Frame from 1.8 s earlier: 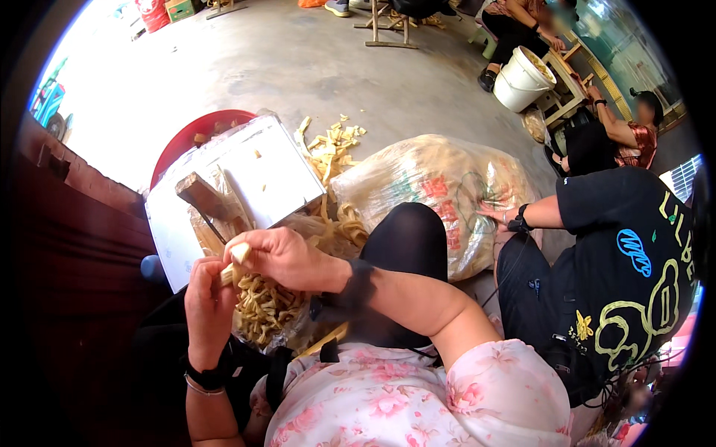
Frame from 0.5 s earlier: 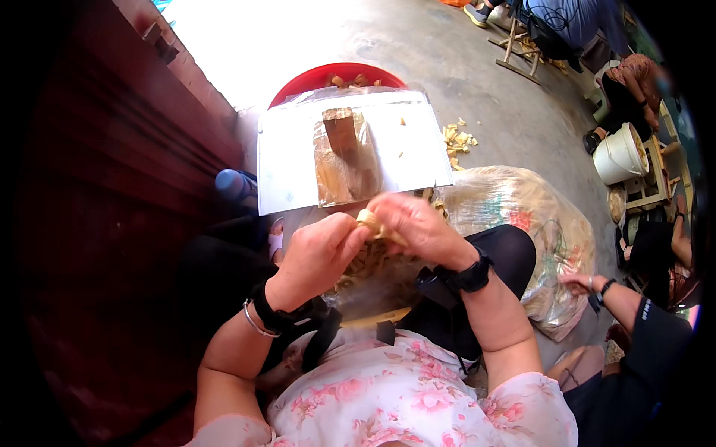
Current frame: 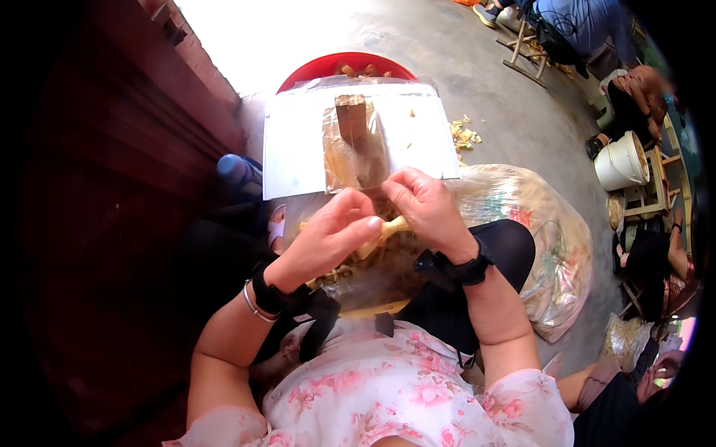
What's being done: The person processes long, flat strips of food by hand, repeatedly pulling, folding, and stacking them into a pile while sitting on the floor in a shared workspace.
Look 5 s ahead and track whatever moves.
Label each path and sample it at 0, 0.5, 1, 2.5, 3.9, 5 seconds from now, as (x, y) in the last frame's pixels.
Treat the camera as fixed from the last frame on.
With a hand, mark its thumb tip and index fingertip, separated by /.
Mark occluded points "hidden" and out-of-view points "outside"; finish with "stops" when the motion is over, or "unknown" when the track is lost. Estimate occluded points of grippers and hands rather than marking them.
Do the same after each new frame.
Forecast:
pale yellow tofu skin strip: (389, 228) (380, 218) (372, 155) hidden hidden hidden
left hand: (376, 219)/(370, 221) (361, 226)/(352, 223) (328, 173)/(336, 163) (371, 216)/(381, 192) (387, 190)/(386, 171) (344, 171)/(341, 158)
right hand: (388, 184)/(388, 188) (392, 176)/(395, 176) (399, 159)/(398, 159) (374, 197)/(364, 183) (357, 178)/(367, 169) (335, 159)/(340, 153)

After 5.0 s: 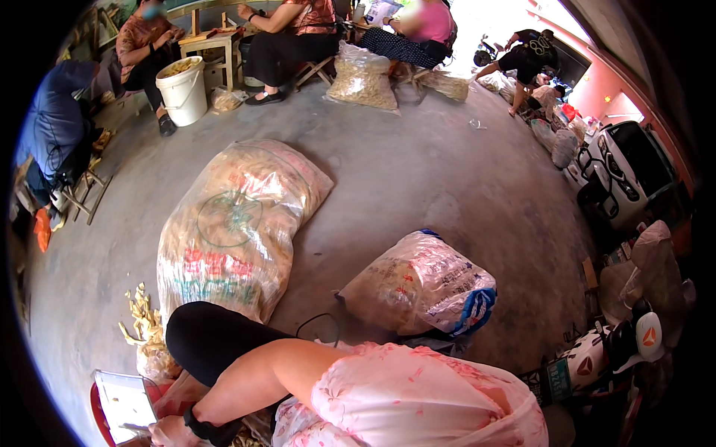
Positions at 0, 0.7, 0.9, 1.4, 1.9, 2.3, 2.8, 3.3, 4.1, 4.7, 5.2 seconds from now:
pale yellow tofu skin strip: hidden hidden hidden hidden hidden (178, 444) (178, 446) outside (178, 445) outside (143, 446)
right hand: outside/(160, 445) outside outside outside outside/(166, 445) (161, 440)/(159, 436) (155, 439)/(160, 434) (130, 429)/(137, 418) (150, 440)/(154, 430) (149, 435)/(152, 427) (140, 429)/(138, 429)

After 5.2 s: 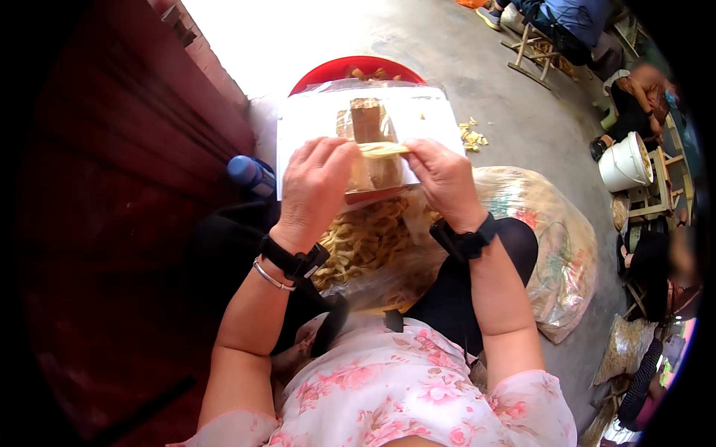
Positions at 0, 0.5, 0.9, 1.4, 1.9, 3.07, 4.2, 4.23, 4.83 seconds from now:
pale yellow tofu skin strip: (380, 150) (395, 160) (394, 205) (409, 229) (415, 197) hidden hidden hidden (377, 206)
left hand: (347, 159)/(351, 152) (332, 195)/(333, 180) (346, 197)/(352, 184) (400, 230)/(406, 237) (394, 210)/(404, 202) (381, 198)/(371, 170) (361, 207)/(358, 217) (363, 205)/(360, 215) (350, 192)/(363, 192)
right hand: (407, 155)/(404, 149) (416, 176)/(409, 175) (428, 227)/(414, 219) (423, 228)/(413, 204) (424, 209)/(414, 208) (386, 208)/(380, 201) (394, 205)/(383, 216) (393, 202)/(382, 212) (412, 205)/(399, 213)

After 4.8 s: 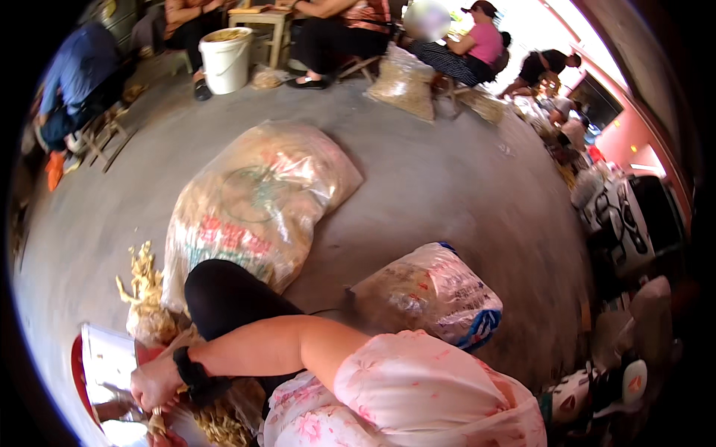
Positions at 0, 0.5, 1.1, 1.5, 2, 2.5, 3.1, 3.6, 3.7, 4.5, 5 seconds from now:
pale yellow tofu skin strip: (158, 420) (169, 428) (158, 417) (161, 426) (152, 419) (124, 390) (132, 408) (154, 415) (158, 416) (164, 422) (156, 402)
left hand: (153, 432)/(154, 420) (170, 439)/(182, 439) (172, 436)/(183, 437) (153, 433)/(157, 427) (162, 434)/(159, 438) (138, 434)/(132, 430) (159, 442)/(152, 437) (169, 426)/(156, 417) (170, 427)/(157, 425) (168, 427)/(158, 429) (168, 426)/(185, 429)
right hand: (150, 404)/(159, 412) (142, 409)/(144, 402) (120, 389)/(124, 382) (127, 409)/(128, 404) (122, 398)/(122, 392) (125, 374)/(125, 372) (149, 412)/(147, 419) (148, 415)/(156, 419) (146, 411)/(155, 417) (162, 419)/(166, 427) (129, 382)/(135, 377)

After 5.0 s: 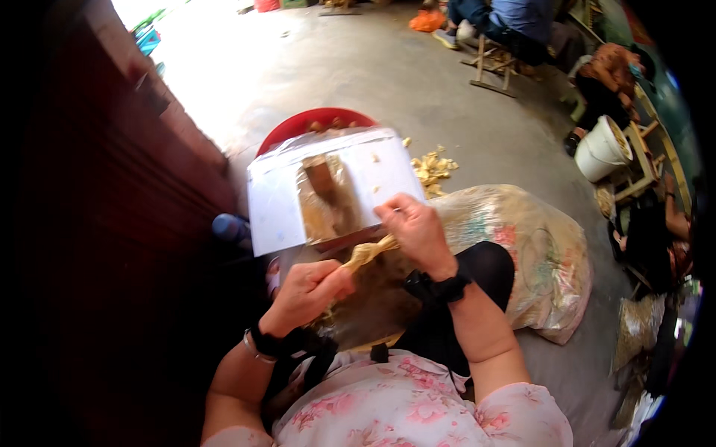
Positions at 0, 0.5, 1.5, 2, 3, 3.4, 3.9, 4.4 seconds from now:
pale yellow tofu skin strip: (368, 251) (359, 268) (349, 229) (354, 234) (358, 271) (348, 251) (359, 254) (349, 273)
left hand: (347, 272)/(346, 289) (349, 264)/(347, 268) (323, 255)/(328, 238) (341, 274)/(341, 274) (344, 269)/(347, 258) (338, 258)/(334, 245) (343, 263)/(339, 275) (352, 264)/(351, 264)
right hand: (377, 212)/(380, 216) (348, 234)/(355, 236) (357, 241)/(359, 251) (376, 239)/(354, 230) (355, 255)/(346, 252) (355, 261)/(345, 252) (366, 228)/(362, 229) (350, 233)/(352, 229)

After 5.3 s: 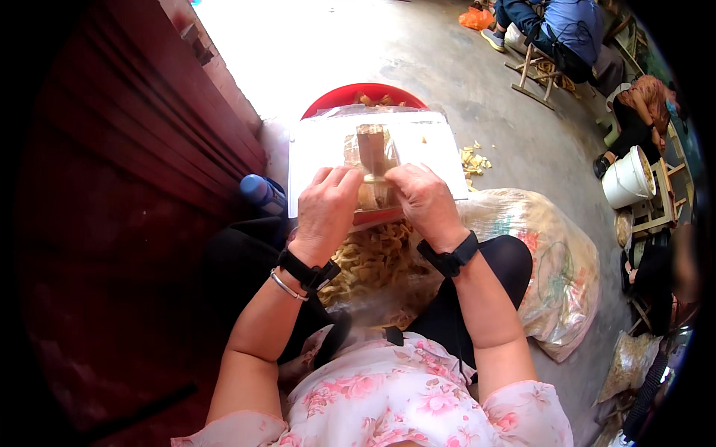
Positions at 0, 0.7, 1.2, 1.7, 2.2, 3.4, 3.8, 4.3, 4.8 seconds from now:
long pale yellow tofu skin strip: hidden (457, 250) (457, 250) (446, 255) (476, 252) (682, 231) (610, 253) (437, 278) (481, 240)
left hand: (351, 182)/(353, 180) (358, 263)/(358, 262) (407, 330)/(404, 326) (442, 247)/(441, 245) (470, 240)/(463, 238) (411, 181)/(430, 161) (312, 299)/(374, 290) (397, 294)/(404, 271) (356, 274)/(350, 265)
right hand: (405, 185)/(398, 178) (539, 181)/(535, 173) (588, 227)/(581, 216) (590, 228)/(586, 219) (582, 216)/(576, 209) unknown

